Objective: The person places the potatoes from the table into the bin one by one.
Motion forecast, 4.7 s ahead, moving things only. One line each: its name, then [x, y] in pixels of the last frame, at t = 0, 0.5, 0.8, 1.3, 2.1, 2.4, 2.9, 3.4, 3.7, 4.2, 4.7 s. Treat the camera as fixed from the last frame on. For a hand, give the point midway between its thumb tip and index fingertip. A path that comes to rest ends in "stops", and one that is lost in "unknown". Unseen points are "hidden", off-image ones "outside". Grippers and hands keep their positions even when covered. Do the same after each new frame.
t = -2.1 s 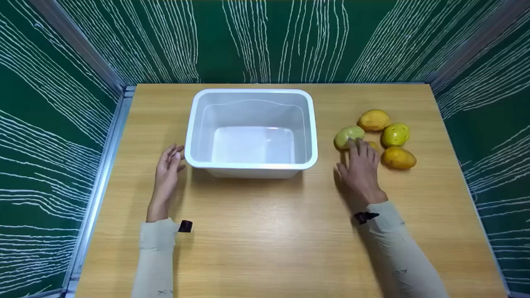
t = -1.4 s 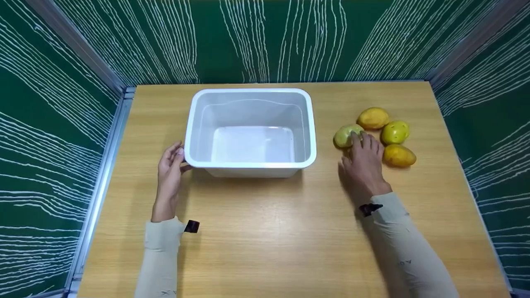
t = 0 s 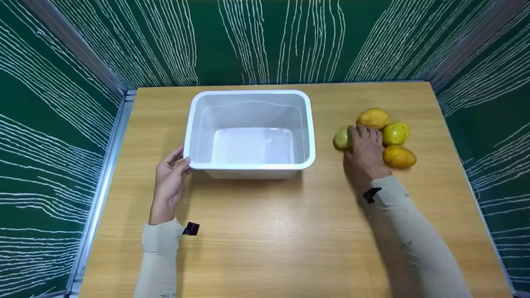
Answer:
pale green potato: [348, 137] [347, 136] [346, 136] [347, 137] [342, 137] [345, 132] [346, 120] [341, 113] [337, 111] [328, 110] [316, 109]
right hand: [359, 137] [357, 134] [357, 134] [357, 136] [351, 136] [352, 132] [354, 121] [350, 113] [347, 110] [338, 109] [324, 109]

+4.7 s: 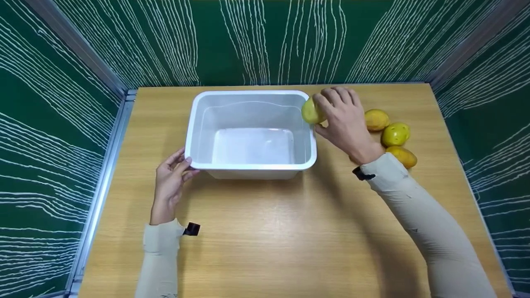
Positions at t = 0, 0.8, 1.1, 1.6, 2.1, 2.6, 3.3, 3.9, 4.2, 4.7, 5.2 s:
pale green potato: [317, 109] [298, 112] [296, 116] [291, 116] [287, 116] [281, 116] [276, 118] stops
right hand: [325, 109] [308, 112] [305, 114] [300, 115] [294, 118] [288, 118] [284, 119] [283, 126] [284, 130] [288, 133] [289, 132]

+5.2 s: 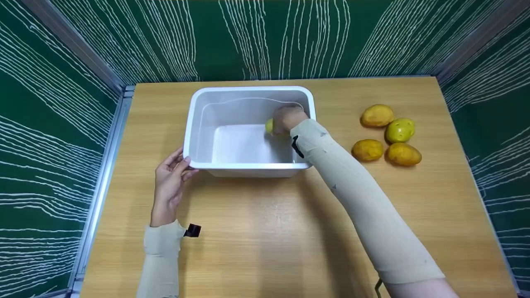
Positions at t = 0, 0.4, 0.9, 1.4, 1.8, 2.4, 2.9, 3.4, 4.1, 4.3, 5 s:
pale green potato: [278, 126] [279, 128] [279, 129] [279, 143] stops
right hand: [290, 130] [292, 130] [291, 131] [290, 131] [284, 123] [278, 121] [290, 124] [302, 123] [336, 112] [346, 113] [373, 130]

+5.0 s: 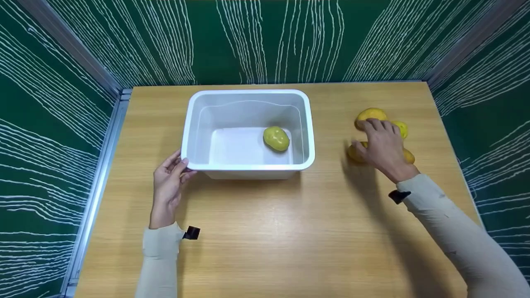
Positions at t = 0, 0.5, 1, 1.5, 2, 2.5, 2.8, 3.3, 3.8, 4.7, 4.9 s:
small orange-yellow potato: [362, 152] [362, 152] [362, 152] [363, 152] [362, 152] [361, 152] [362, 148] [366, 136] [362, 130] [351, 119] [349, 116]
right hand: [367, 132] [370, 145] [375, 152] [375, 153] [374, 151] [372, 151] [374, 148] [377, 137] [373, 131] [362, 120] [360, 118]

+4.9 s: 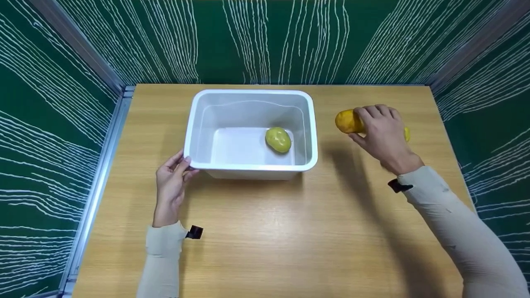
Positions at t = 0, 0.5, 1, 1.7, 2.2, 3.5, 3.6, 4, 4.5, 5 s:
small orange-yellow potato: [353, 121] [344, 117] [336, 112] [320, 107] [311, 106] [283, 113] [281, 114] [275, 116] [266, 118] [264, 119]
right hand: [363, 122] [355, 118] [347, 113] [331, 108] [322, 107] [294, 114] [293, 114] [286, 117] [277, 118] [274, 118]

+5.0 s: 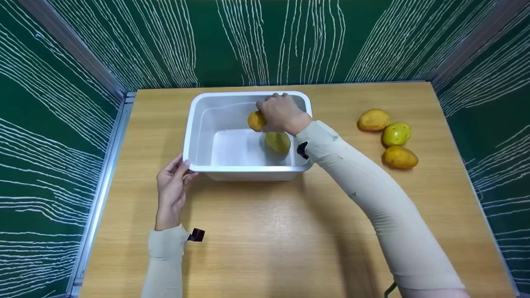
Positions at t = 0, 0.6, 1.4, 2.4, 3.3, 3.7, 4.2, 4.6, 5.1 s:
small orange-yellow potato: [262, 121] [260, 123] [254, 128] [253, 135] [256, 138] stops
right hand: [272, 119] [272, 123] [266, 129] [266, 134] [272, 127] [276, 124] [292, 123] [302, 122] [315, 120]

